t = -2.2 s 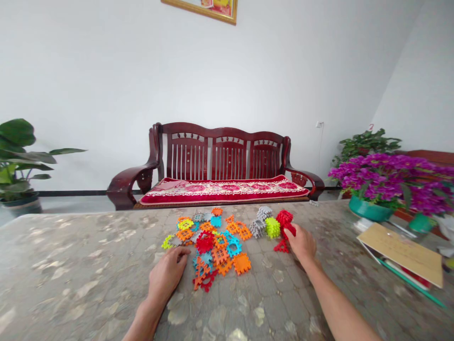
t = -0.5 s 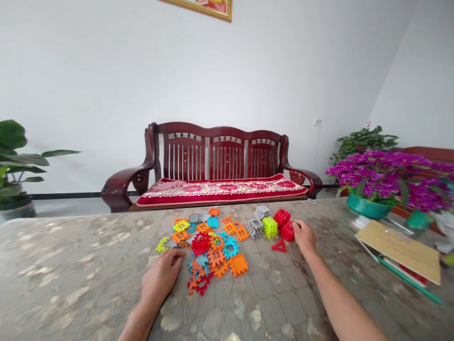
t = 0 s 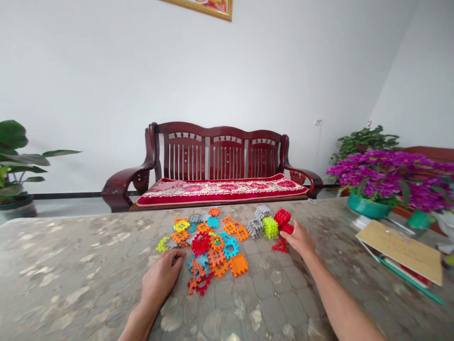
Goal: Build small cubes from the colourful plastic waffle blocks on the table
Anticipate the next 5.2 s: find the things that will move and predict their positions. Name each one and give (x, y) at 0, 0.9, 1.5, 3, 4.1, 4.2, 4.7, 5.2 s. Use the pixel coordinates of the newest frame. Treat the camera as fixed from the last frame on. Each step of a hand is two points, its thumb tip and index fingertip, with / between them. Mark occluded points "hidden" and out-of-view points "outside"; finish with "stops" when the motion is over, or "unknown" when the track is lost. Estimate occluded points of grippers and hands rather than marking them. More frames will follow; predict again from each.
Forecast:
red waffle block with round hole: (201, 243) (201, 243) (201, 243) (230, 251) (284, 230) (284, 230) (293, 230) (292, 230)
right hand: (283, 231)/(293, 221) (284, 235)/(293, 224) (221, 249)/(217, 237) (234, 259)/(228, 240) (279, 231)/(287, 222) (279, 231)/(286, 222) (290, 231)/(301, 225) (289, 231)/(300, 223)

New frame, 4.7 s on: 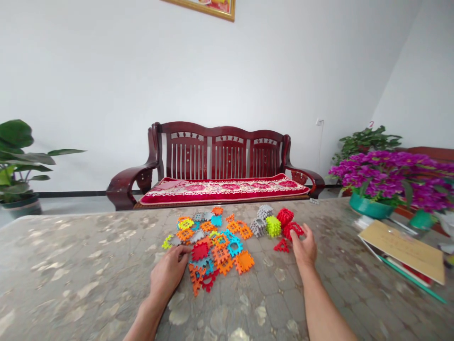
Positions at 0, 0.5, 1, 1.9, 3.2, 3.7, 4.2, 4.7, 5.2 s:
solid red square waffle block: (200, 251) (200, 251) (200, 251) (203, 250) (226, 258) (224, 256) (222, 255) (228, 246) (251, 231)
left hand: (185, 254)/(190, 253) (185, 255)/(189, 253) (185, 255)/(190, 253) (196, 251)/(194, 246) (222, 264)/(224, 262) (222, 265)/(222, 262) (221, 265)/(221, 264) (211, 257)/(214, 259) (203, 253)/(206, 255)
right hand: (293, 230)/(303, 224) (291, 230)/(302, 222) (290, 231)/(300, 224) (234, 256)/(227, 247) (221, 265)/(224, 253) (219, 264)/(220, 254) (220, 264)/(219, 254) (230, 254)/(229, 242) (252, 237)/(254, 228)

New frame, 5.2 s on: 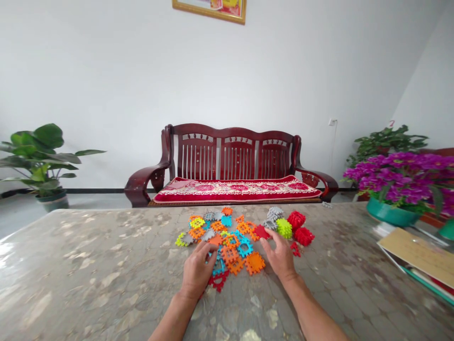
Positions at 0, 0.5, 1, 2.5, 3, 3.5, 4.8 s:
solid red square waffle block: (262, 232) (302, 230) (312, 230) (304, 234) stops
left hand: (214, 251)/(217, 254) (213, 250)/(215, 251) (212, 249)/(214, 250) (216, 258)/(219, 243) (195, 256)/(202, 245) (187, 252)/(191, 242) (192, 254)/(197, 247)
right hand: (263, 239)/(264, 230) (299, 230)/(303, 224) (313, 233)/(317, 231) (247, 263)/(242, 245) (251, 258)/(246, 253) (256, 255)/(248, 254) (254, 250)/(248, 251)

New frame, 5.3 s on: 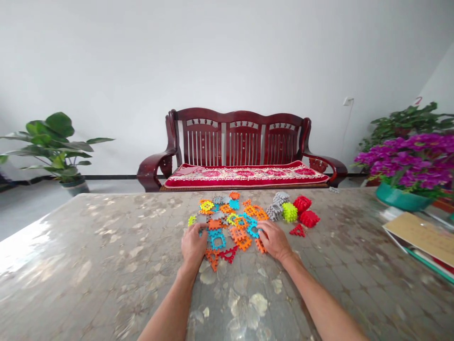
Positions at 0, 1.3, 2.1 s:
red triangular waffle block: (229, 255) (281, 261) (296, 240)
right hand: (262, 231)/(256, 230) (286, 266)/(279, 264) (301, 237)/(294, 233)

